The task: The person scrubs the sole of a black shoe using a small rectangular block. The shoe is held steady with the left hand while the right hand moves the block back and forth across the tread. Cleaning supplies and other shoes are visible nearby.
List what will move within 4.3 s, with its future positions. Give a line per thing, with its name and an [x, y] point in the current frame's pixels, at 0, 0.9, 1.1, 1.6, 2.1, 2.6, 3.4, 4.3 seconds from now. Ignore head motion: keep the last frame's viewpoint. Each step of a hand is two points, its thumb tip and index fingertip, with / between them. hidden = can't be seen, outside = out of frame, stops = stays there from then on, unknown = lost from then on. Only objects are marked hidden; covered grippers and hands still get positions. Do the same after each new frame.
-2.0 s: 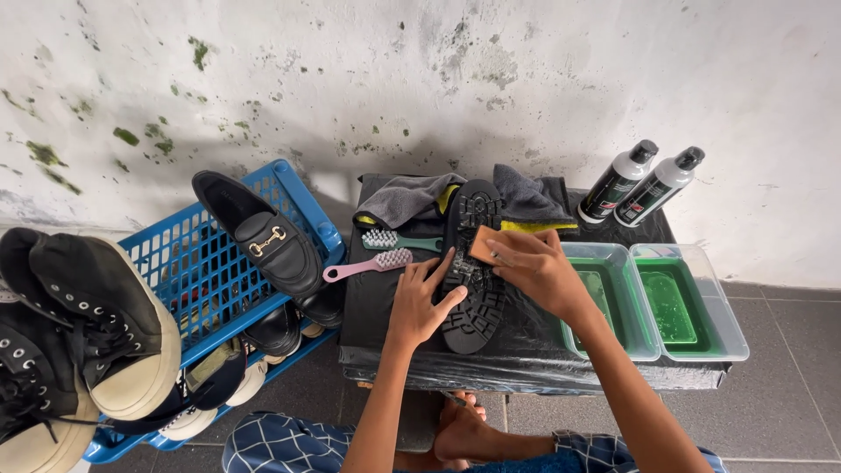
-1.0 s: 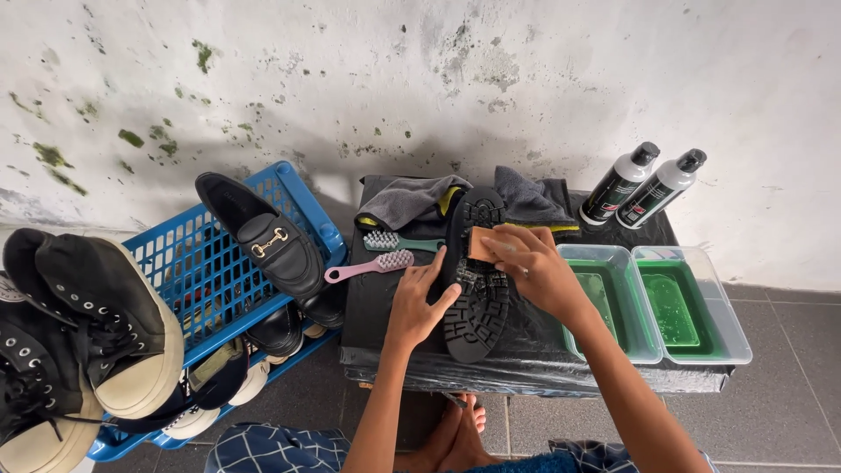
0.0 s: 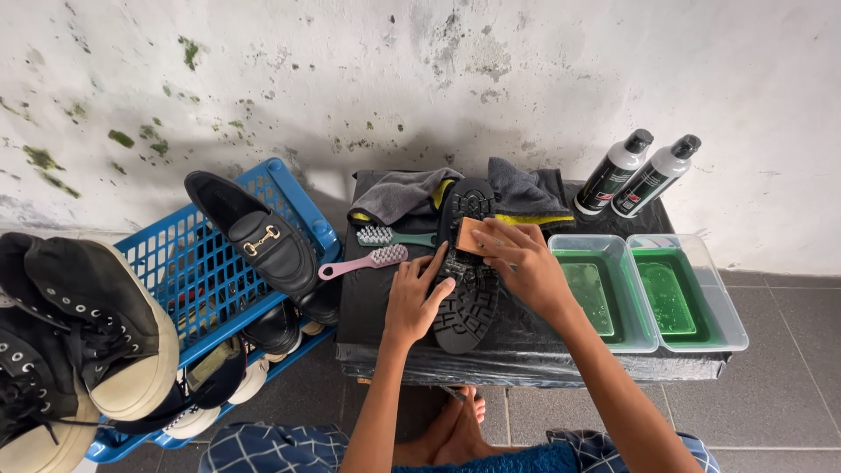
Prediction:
small wooden block brush: [474, 236] [472, 252] [473, 243] [474, 238] [477, 255] [480, 246] stops

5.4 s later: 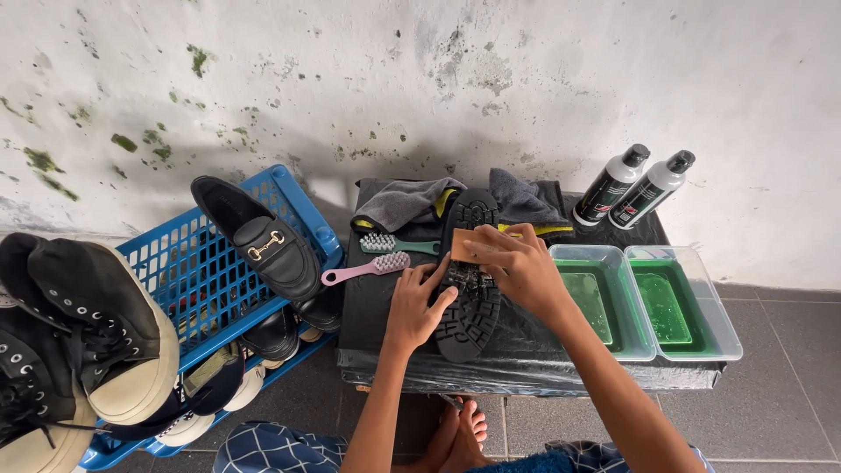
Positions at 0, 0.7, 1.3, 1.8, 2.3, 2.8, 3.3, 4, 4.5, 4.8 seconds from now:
small wooden block brush: [468, 246] [472, 251] [474, 242] [482, 241] [483, 241] [487, 259] [474, 251] [465, 259] stops
right hand: [483, 267]/[471, 258] [488, 270]/[476, 260] [493, 248]/[477, 247] [503, 251]/[485, 245] [501, 250]/[487, 240] [500, 278]/[486, 250] [490, 275]/[478, 252] [473, 278]/[465, 252] stops

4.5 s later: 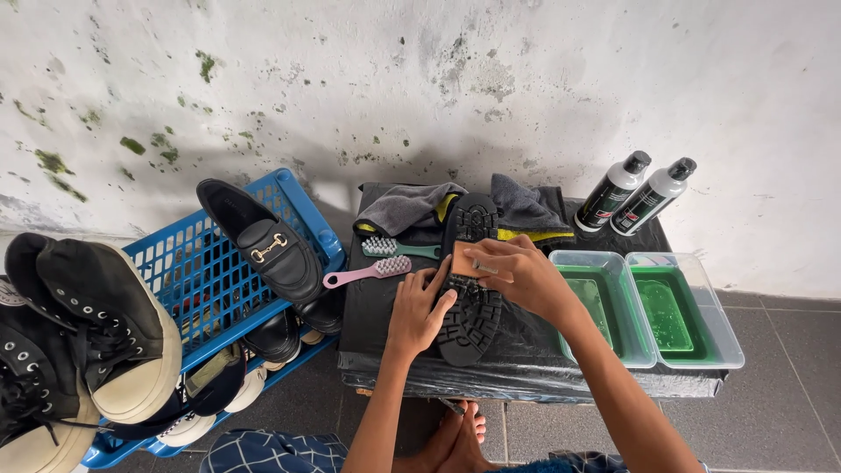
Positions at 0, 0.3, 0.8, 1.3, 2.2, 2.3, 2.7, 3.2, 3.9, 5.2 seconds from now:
right hand: [477, 280]/[466, 254] [472, 283]/[461, 256] [481, 286]/[470, 260] [480, 288]/[469, 260] [484, 266]/[472, 250] [491, 263]/[478, 248] [485, 259]/[471, 250] [490, 279]/[480, 257] [481, 280]/[471, 258] [476, 280]/[465, 257]

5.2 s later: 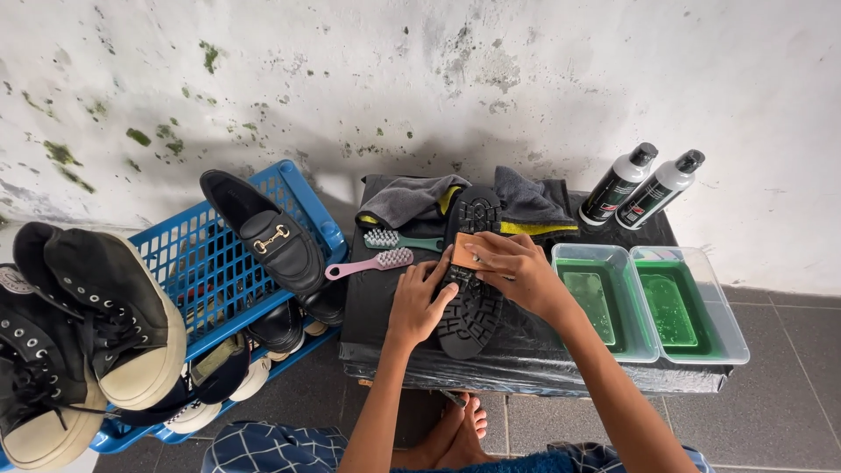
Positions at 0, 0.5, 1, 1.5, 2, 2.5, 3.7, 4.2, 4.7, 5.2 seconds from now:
small wooden block brush: [469, 251] [474, 251] [467, 245] [470, 242] [473, 246] [473, 259] [474, 244] [485, 244] [491, 243] [474, 254]
right hand: [478, 273]/[467, 250] [485, 272]/[473, 256] [476, 266]/[463, 247] [482, 263]/[469, 241] [487, 267]/[472, 249] [485, 281]/[478, 253] [484, 266]/[475, 241] [502, 252]/[481, 249] [507, 257]/[496, 246] [480, 271]/[471, 251]

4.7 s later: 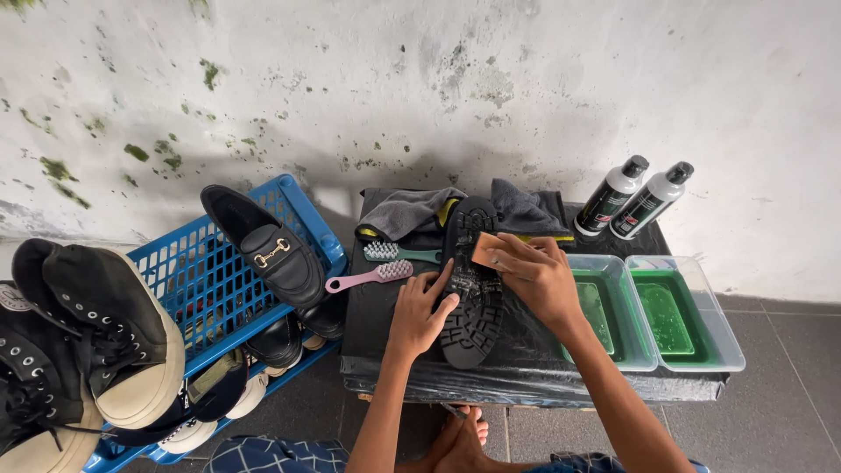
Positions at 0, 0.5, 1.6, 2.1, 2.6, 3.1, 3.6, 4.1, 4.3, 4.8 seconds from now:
small wooden block brush: [489, 251] [472, 261] [477, 269] [477, 255] [474, 260] [463, 266] [465, 268] [473, 258] [466, 267] [468, 257]
right hand: [505, 264]/[494, 253] [479, 279]/[470, 259] [488, 287]/[477, 259] [491, 276]/[478, 253] [489, 282]/[469, 262] [478, 286]/[460, 267] [474, 291]/[465, 270] [484, 280]/[471, 259] [476, 286]/[460, 260] [478, 276]/[464, 259]

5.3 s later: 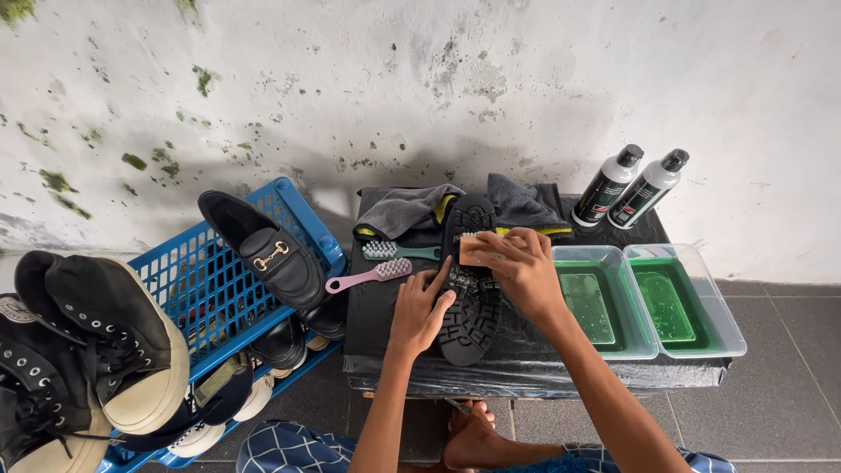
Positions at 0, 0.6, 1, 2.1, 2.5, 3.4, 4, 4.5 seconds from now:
right hand: [495, 257]/[472, 256] [489, 277]/[478, 250] [489, 277]/[474, 256] [480, 275]/[464, 256] [479, 281]/[465, 256] [479, 270]/[466, 261] [479, 283]/[464, 272] [481, 276]/[470, 267]

